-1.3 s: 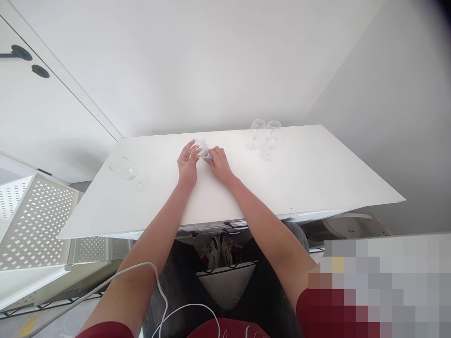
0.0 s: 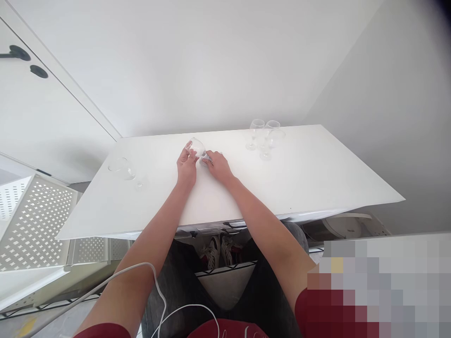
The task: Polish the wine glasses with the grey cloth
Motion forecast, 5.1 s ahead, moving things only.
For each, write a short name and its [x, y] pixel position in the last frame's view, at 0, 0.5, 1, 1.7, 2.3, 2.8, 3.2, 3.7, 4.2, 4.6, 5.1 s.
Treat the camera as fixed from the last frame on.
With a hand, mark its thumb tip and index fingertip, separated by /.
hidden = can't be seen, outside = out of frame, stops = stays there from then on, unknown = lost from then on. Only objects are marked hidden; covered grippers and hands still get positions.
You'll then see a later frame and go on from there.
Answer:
grey cloth: [206, 158] [203, 166] [202, 166] [207, 160] [210, 161] [215, 164] [213, 164] [209, 153] [208, 164] [197, 174] [199, 176]
clear wine glass: [198, 148] [193, 152] [189, 152] [195, 152] [195, 153] [199, 154] [194, 152] [197, 153] [183, 149] [181, 149] [196, 148]
left hand: [194, 149]/[193, 143] [196, 149]/[195, 145] [194, 149]/[191, 146] [202, 158]/[189, 145] [201, 157]/[190, 146] [208, 159]/[198, 146] [197, 152]/[192, 144] [204, 157]/[191, 145] [185, 148]/[176, 143] [192, 150]/[177, 142] [203, 154]/[188, 143]
right hand: [204, 159]/[204, 158] [197, 163]/[202, 167] [200, 157]/[203, 164] [204, 154]/[206, 154] [209, 150]/[213, 151] [218, 147]/[218, 153] [218, 144]/[213, 154] [211, 147]/[210, 147] [205, 158]/[210, 159] [204, 175]/[193, 175] [201, 176]/[193, 176]

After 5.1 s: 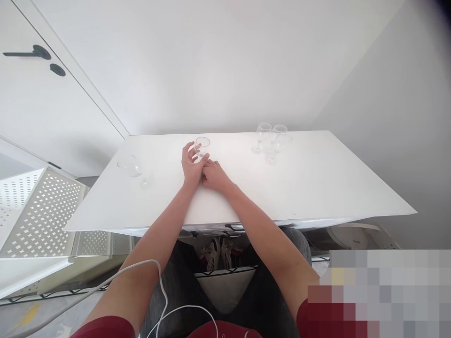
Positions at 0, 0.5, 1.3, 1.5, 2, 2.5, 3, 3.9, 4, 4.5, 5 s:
grey cloth: [203, 177] [204, 175] [212, 167] [213, 165] [218, 161] [224, 160] [229, 157] [231, 157] [230, 152] [226, 152] [219, 161]
clear wine glass: [202, 148] [199, 147] [235, 142] [232, 141] [243, 140] [254, 144] [264, 143] stops
clear wine glass: [133, 169] [133, 169] [133, 169] [133, 169] [133, 169] [133, 169] [133, 169] [133, 169] [133, 169] [133, 169] [187, 144]
left hand: [208, 155]/[195, 143] [207, 154]/[193, 142] [208, 160]/[201, 151] [207, 160]/[202, 153] [207, 162]/[204, 156] [208, 162]/[206, 157] [208, 162]/[206, 158] [203, 157]/[205, 160] [203, 159]/[204, 163] [123, 186]/[129, 187] [178, 136]/[185, 139]
right hand: [206, 177]/[198, 176] [206, 175]/[200, 173] [222, 168]/[221, 165] [221, 167]/[220, 163] [219, 162]/[216, 159] [227, 162]/[225, 158] [232, 160]/[230, 156] [233, 159]/[231, 155] [231, 157]/[228, 152] [226, 157]/[227, 152] [219, 151]/[222, 149]

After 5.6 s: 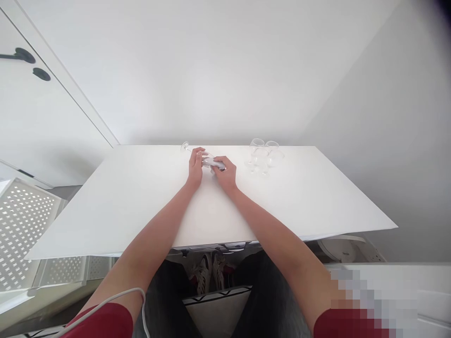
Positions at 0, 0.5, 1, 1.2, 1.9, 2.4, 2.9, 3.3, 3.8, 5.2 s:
clear wine glass: [199, 156] [199, 153] [202, 153] [202, 151] [205, 149] [205, 149] [206, 149] [206, 151] hidden [210, 150]
right hand: [214, 165]/[215, 162] [203, 164]/[200, 156] [211, 159]/[206, 152] [210, 159]/[205, 152] [212, 162]/[208, 154] [209, 161]/[207, 152] [213, 158]/[210, 156] [210, 161]/[209, 154] [215, 158]/[213, 156] [215, 160]/[212, 155]

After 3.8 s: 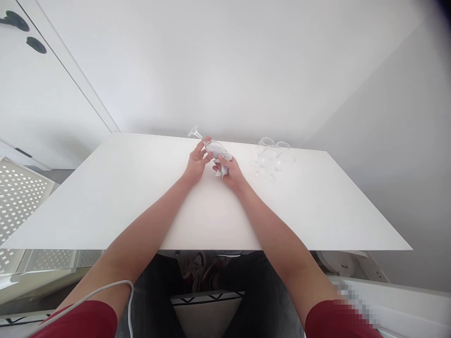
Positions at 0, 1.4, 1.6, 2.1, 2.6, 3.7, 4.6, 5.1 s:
grey cloth: [221, 158] [217, 154] [224, 151] [226, 155] hidden [210, 164] [208, 171] [215, 172]
clear wine glass: hidden [213, 146] [221, 150] [217, 150] [216, 147] [204, 145] [209, 149] [206, 147]
right hand: [218, 156]/[216, 153] [218, 158]/[215, 151] [220, 157]/[219, 148] [223, 151]/[224, 142] unknown

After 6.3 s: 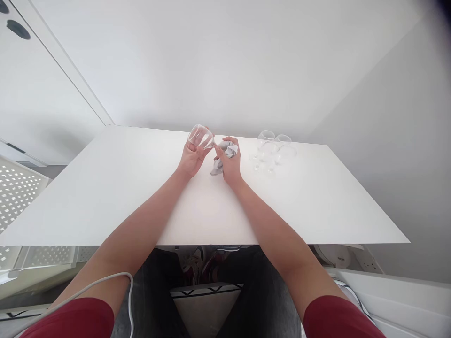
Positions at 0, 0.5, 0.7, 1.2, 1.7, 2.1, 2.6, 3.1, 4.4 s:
grey cloth: [223, 156] [224, 168] [222, 169] [203, 169] [203, 171] [204, 171] [206, 170] [213, 171] [203, 172]
clear wine glass: [202, 139] [207, 144] [206, 142] [204, 141] [211, 143] [230, 150] [242, 156] [272, 164] [272, 164]
left hand: [205, 149]/[205, 131] [203, 150]/[212, 137] [199, 144]/[209, 134] [208, 144]/[201, 132] [215, 148]/[209, 135] [208, 140]/[210, 134] [206, 139]/[211, 143] [206, 140]/[212, 144] [215, 145]/[200, 159]
right hand: [218, 144]/[224, 145] [221, 144]/[223, 158] [220, 144]/[224, 159] [201, 169]/[198, 168] [201, 171]/[195, 165] [206, 171]/[207, 166] [208, 173]/[206, 166] [216, 174]/[217, 169] [204, 173]/[206, 178]

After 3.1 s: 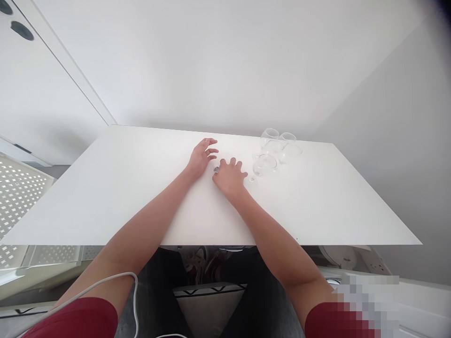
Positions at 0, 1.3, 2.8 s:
grey cloth: [216, 170] [206, 172] [219, 205]
left hand: [210, 139]/[215, 143] [218, 144]/[203, 158] [247, 173]/[247, 172]
right hand: [219, 174]/[220, 168] [207, 173]/[209, 178] [207, 224]/[222, 218]

